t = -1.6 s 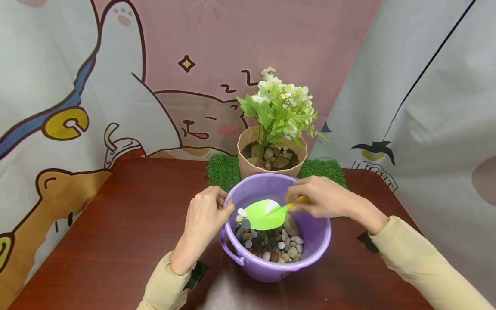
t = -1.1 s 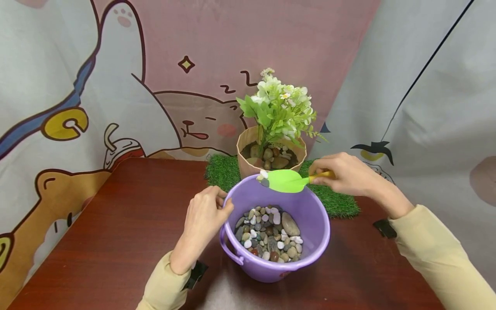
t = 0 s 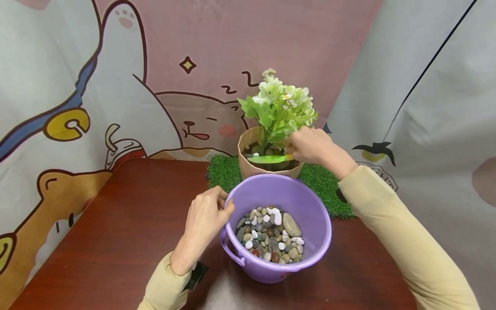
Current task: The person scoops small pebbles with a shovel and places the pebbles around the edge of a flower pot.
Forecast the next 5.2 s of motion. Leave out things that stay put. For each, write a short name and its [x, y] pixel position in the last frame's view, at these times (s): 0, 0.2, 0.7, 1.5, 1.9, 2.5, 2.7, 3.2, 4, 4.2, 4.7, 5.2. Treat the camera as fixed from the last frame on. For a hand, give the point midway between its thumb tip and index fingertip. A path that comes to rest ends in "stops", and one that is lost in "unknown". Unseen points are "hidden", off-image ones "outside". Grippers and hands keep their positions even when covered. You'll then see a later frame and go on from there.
green toy shovel with yellow handle: [271, 159] [271, 161] [275, 162] [286, 213] [281, 222] [275, 225] [278, 221] [270, 230] [265, 231] [266, 220] [284, 186] [299, 162]
scoop of small gray and brown pebbles: hidden hidden hidden hidden hidden hidden hidden [251, 237] [248, 236] [247, 224] [266, 186] [283, 159]
right hand: [298, 153] [294, 153] [303, 163] [306, 197] [299, 206] [296, 209] [301, 207] [292, 215] [285, 219] [291, 211] [312, 185] [327, 162]

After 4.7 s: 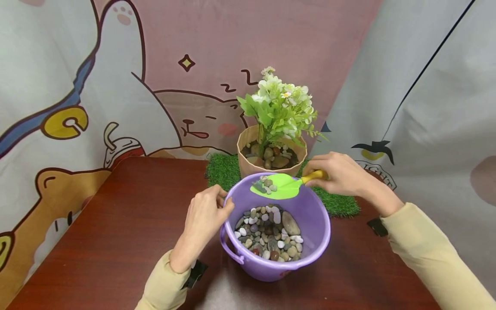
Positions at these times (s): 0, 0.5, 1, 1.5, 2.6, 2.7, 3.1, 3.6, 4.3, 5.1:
green toy shovel with yellow handle: [283, 185] [299, 161] [293, 149] [290, 141] [299, 166] [298, 173] [293, 198] [281, 215] [270, 225] [272, 226]
scoop of small gray and brown pebbles: [265, 185] [282, 158] hidden hidden hidden hidden hidden hidden hidden hidden
right hand: [312, 184] [326, 161] [317, 148] [312, 135] [330, 170] [330, 176] [329, 192] [305, 206] [294, 217] [295, 220]

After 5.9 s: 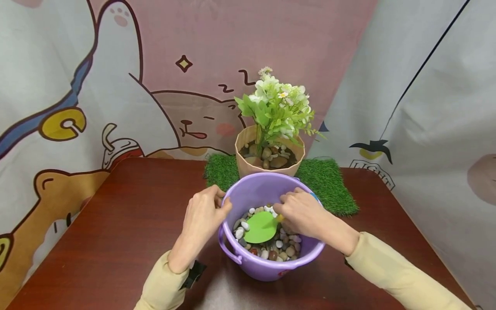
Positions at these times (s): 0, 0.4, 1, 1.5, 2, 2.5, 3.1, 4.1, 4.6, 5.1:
green toy shovel with yellow handle: [263, 226] [263, 226] [263, 228] [259, 227] [260, 221] [276, 209] [311, 173] [327, 152] [317, 168] [293, 199]
round gray-white pebble: [239, 232] [239, 232] [239, 232] [235, 231] [234, 226] [249, 212] [285, 166] hidden hidden hidden
right hand: [289, 217] [287, 215] [286, 219] [285, 219] [288, 214] [306, 205] [342, 175] [355, 153] [350, 168] [325, 194]

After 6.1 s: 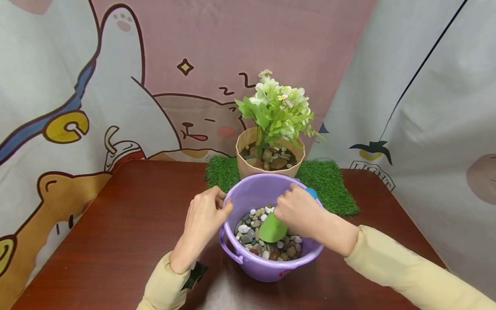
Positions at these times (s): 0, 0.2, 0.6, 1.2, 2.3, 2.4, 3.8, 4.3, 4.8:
green toy shovel with yellow handle: [274, 226] [276, 225] [269, 231] [268, 230] [268, 228] [267, 228] [262, 230] [263, 225] [269, 217]
scoop of gray and cream pebbles: hidden hidden hidden [250, 236] [248, 235] [248, 235] [243, 236] [242, 232] [247, 221]
right hand: [295, 214] [297, 212] [292, 221] [289, 217] [289, 216] [289, 216] [282, 219] [285, 214] [295, 207]

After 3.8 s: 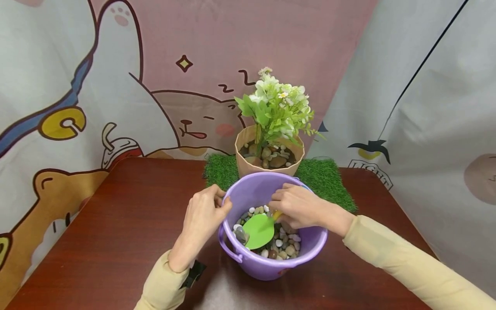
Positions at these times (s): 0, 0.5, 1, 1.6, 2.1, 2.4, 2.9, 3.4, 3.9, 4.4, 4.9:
green toy shovel with yellow handle: [261, 229] [263, 223] [268, 215] [283, 187] [282, 166] [278, 158] [265, 152] [263, 148] [276, 179] [295, 215] [285, 219]
scoop of gray and cream pebbles: [242, 234] [242, 231] [247, 220] [262, 187] [261, 163] [257, 154] [249, 148] hidden hidden hidden hidden
right hand: [281, 218] [285, 212] [295, 206] [312, 184] [309, 166] [302, 158] [286, 153] [285, 150] [304, 179] [319, 207] [307, 207]

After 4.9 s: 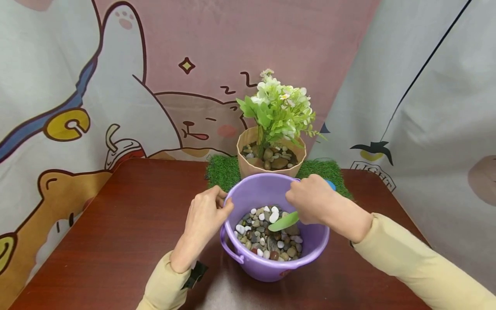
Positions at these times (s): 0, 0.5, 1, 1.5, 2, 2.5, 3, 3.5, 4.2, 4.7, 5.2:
green toy shovel with yellow handle: [287, 220] [275, 217] [263, 225] [261, 226] [263, 215] [287, 183] [296, 158] [295, 153] [279, 191] [269, 218] [265, 222]
small white pebble: hidden hidden [240, 229] [238, 232] [242, 219] [267, 183] [276, 158] hidden hidden hidden hidden
right hand: [309, 208] [297, 209] [287, 216] [284, 217] [293, 209] [319, 182] [325, 157] [324, 148] [312, 184] [294, 215] [293, 211]

